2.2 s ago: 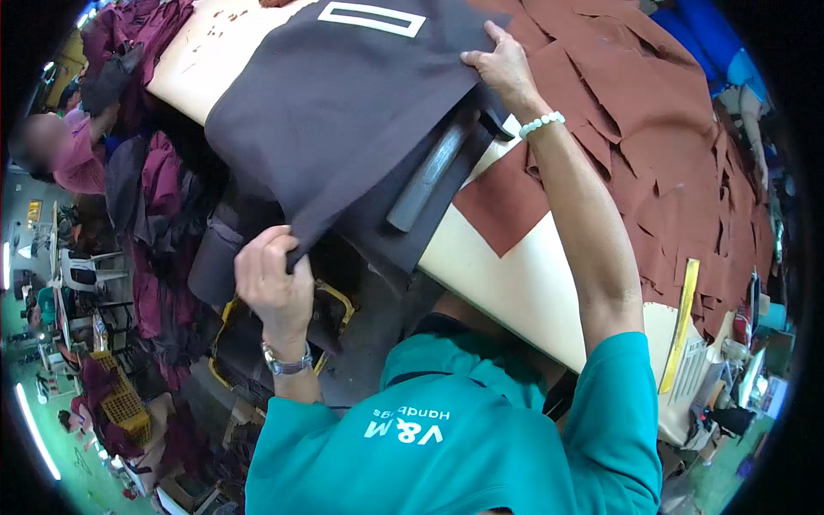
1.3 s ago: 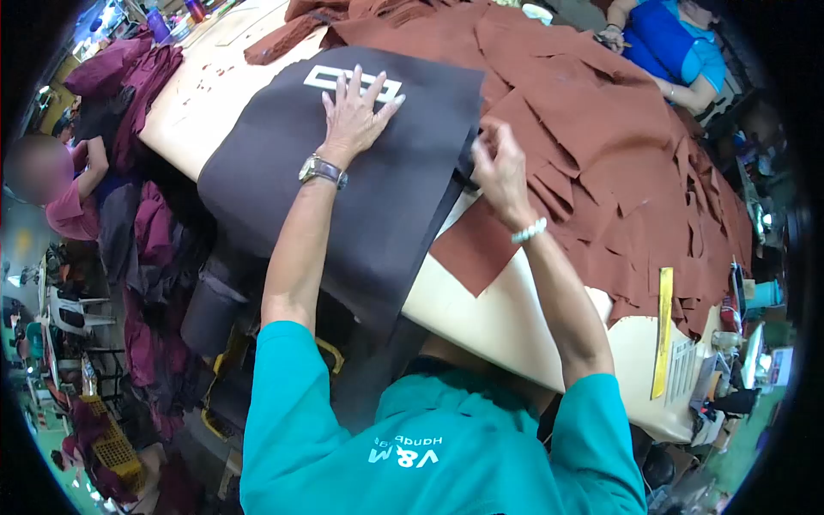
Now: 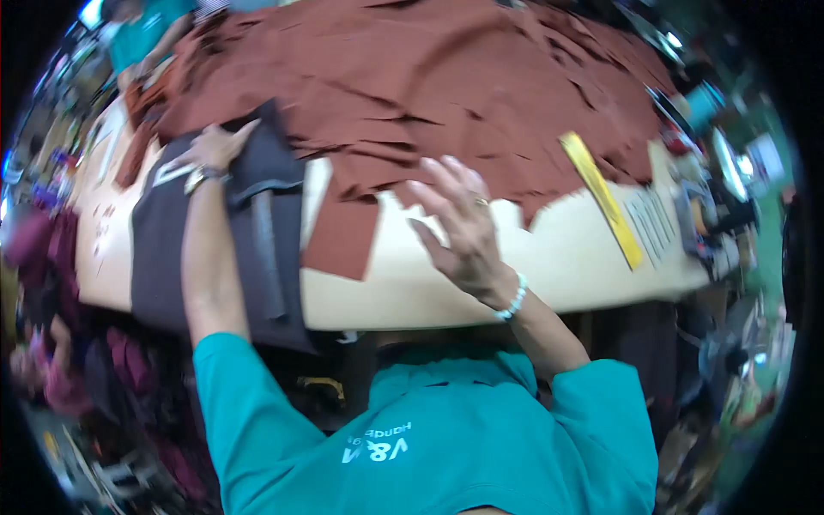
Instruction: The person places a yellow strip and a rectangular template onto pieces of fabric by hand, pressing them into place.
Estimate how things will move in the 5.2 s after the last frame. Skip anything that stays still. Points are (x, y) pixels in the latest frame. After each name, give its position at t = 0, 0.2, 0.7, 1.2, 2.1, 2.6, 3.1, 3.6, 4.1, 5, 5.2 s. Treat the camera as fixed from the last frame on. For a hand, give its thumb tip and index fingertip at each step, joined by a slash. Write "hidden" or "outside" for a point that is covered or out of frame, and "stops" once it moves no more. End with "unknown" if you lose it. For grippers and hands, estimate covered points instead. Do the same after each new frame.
dark fabric panel: (637, 337) (637, 337) (636, 355) (629, 359) (649, 366) (697, 289) (702, 240) (585, 278) (559, 297) (527, 278) (520, 274)
left hand: (257, 122)/(211, 129) (250, 124)/(209, 129) (318, 178)/(284, 141) (429, 234)/(417, 191) (464, 263)/(460, 232) (599, 317)/(605, 218) (605, 126)/(564, 41) (513, 248)/(491, 204) (529, 283)/(532, 237) unknown
right hand: (417, 222)/(415, 185) (634, 281)/(650, 273) (626, 388)/(624, 398) (617, 402)/(616, 404) (705, 367)/(695, 363) (743, 210)/(737, 197) (738, 98)/(727, 79) (629, 308)/(656, 283) (572, 259)/(594, 236) (594, 196)/(616, 190) (599, 206)/(619, 201)

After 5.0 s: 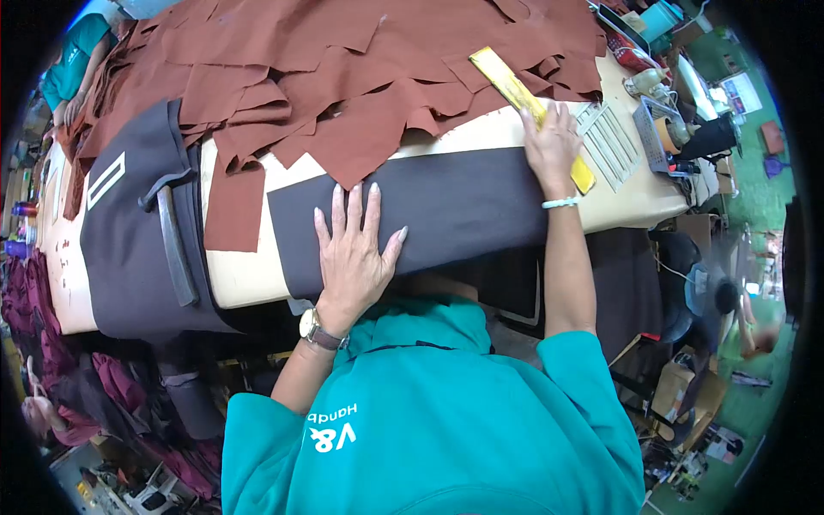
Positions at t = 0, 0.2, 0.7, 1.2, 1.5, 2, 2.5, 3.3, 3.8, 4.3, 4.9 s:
dark fabric panel: (424, 217) (417, 214) (424, 248) (431, 245) (423, 244) (423, 245) (432, 241) (418, 236) (421, 227) stops
yellow strip: (533, 116) (540, 117) (426, 219) (433, 214) (433, 214) (433, 214) (433, 214) (419, 210) (421, 212) (415, 188) (413, 181)
right hand: (522, 114)/(551, 105) (528, 124)/(555, 117) (447, 203)/(458, 181) (558, 191)/(573, 184) (545, 189)/(555, 189) (548, 180)/(554, 182) (564, 180)/(586, 166) (506, 222)/(528, 193) (512, 214)/(531, 192) (504, 204)/(511, 182) (505, 205)/(509, 182)

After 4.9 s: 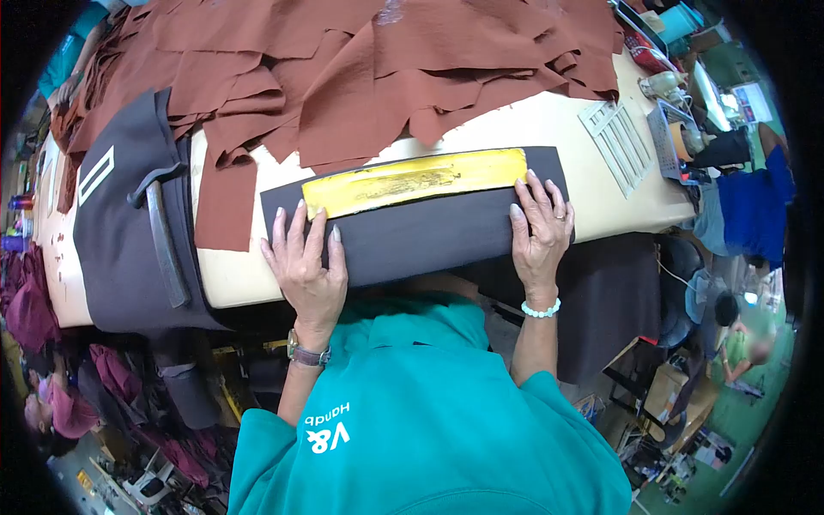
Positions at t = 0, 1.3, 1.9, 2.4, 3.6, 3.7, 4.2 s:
left hand: (333, 236)/(322, 212) (332, 235)/(321, 207) (332, 234)/(322, 207) (333, 237)/(321, 208) (351, 231)/(349, 195) stops
right hand: (512, 209)/(518, 183) (513, 207)/(518, 181) (513, 209)/(518, 182) (514, 207)/(516, 181) (595, 135)/(608, 143) (603, 153)/(614, 158) (606, 160)/(620, 170)

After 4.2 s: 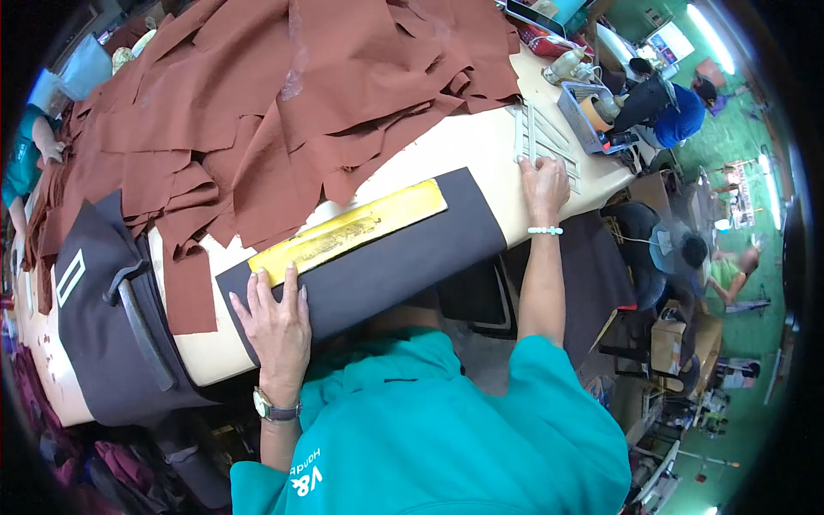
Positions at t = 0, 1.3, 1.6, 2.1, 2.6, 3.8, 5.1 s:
white rectangular template: (527, 134) (530, 113) (534, 117) (466, 120) (374, 279) (361, 265) (357, 267)
left hand: (300, 295)/(289, 265) (299, 293)/(290, 263) (300, 294)/(289, 264) (295, 283)/(289, 266) (275, 269)/(271, 238) (295, 292)/(270, 238) (305, 310)/(310, 285)
right hand: (521, 160)/(538, 164) (516, 148)/(519, 147) (532, 148)/(523, 141) (497, 170)/(488, 153) (399, 244)/(391, 238) (415, 236)/(419, 213) (360, 283)/(363, 256)

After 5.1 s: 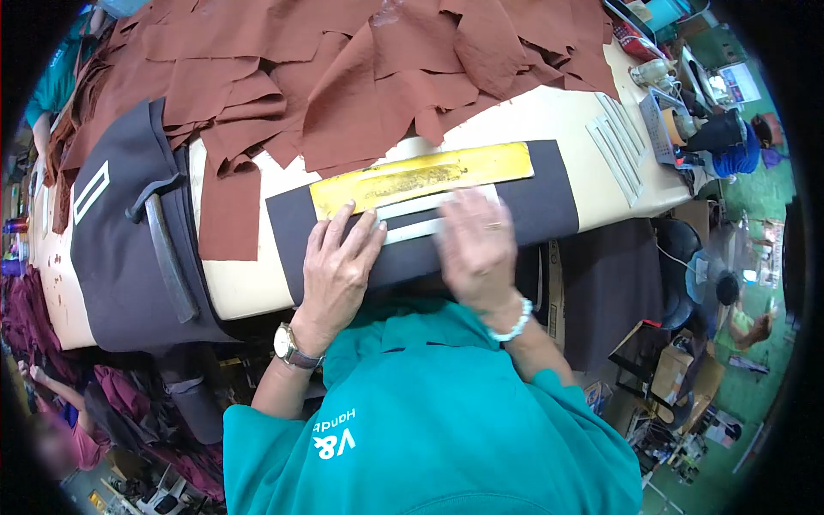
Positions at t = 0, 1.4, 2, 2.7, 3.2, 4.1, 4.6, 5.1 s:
hammer: (162, 248) (162, 248) (162, 248) (162, 248) (162, 248) (162, 248) (163, 224) (166, 199)
dark fabric panel: (422, 232) (422, 232) (422, 232) (422, 232) (422, 232) (199, 354) (128, 282) (135, 259)
yellow strip: (422, 178) (422, 178) (420, 174) (428, 169) (554, 99) (600, 139) stops
white rectangular template: (431, 215) (433, 213) (432, 215) (432, 215) (432, 215) (132, 369) (64, 217) (88, 185)
left hand: (368, 252)/(379, 225) (365, 277)/(378, 245) (331, 267)/(304, 232) (324, 262)/(301, 229) (327, 261)/(298, 226) (121, 449)/(124, 449) (51, 261)/(41, 250) (94, 204)/(77, 206)
right hand: (439, 234)/(448, 205) (502, 238)/(523, 202) (469, 187)/(476, 146) (483, 174)/(493, 137) (601, 148)/(605, 136) (250, 197)/(237, 206) (126, 148)/(122, 147) (153, 150)/(153, 126)

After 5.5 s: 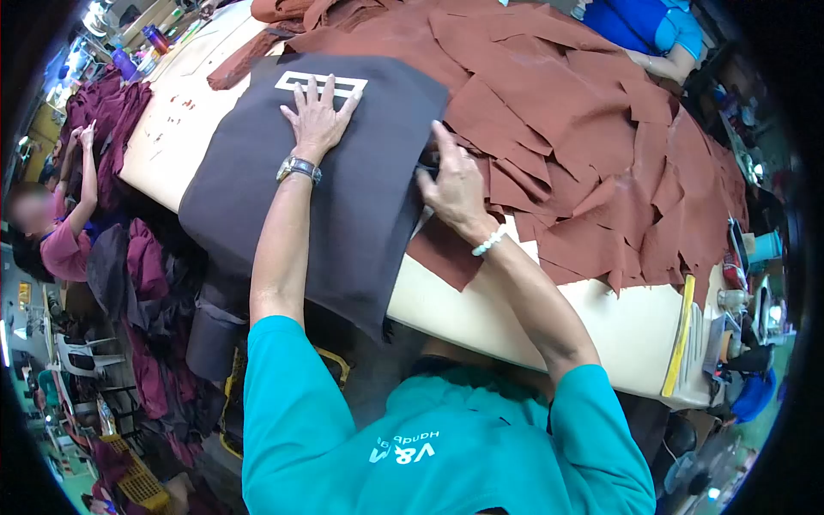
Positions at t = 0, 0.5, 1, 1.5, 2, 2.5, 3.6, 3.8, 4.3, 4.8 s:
hammer: (429, 167) (462, 226) (371, 207) stops
dark fabric panel: (328, 193) (338, 178) stops
dark fabric panel: (633, 425) (633, 425) (633, 425) (633, 425) (626, 450) (623, 452) (640, 354) (641, 318) (572, 339) (558, 339)
left hand: (357, 100)/(330, 75) (357, 102)/(331, 77) (345, 101)/(327, 79) (353, 84)/(334, 52) (551, 316)/(570, 283) (550, 326)/(566, 298) unknown
right hand: (427, 169)/(441, 123) (495, 180)/(515, 125) (427, 178)/(426, 133) (628, 468)/(624, 473) (583, 496)/(579, 498) (603, 503)/(599, 506) unknown

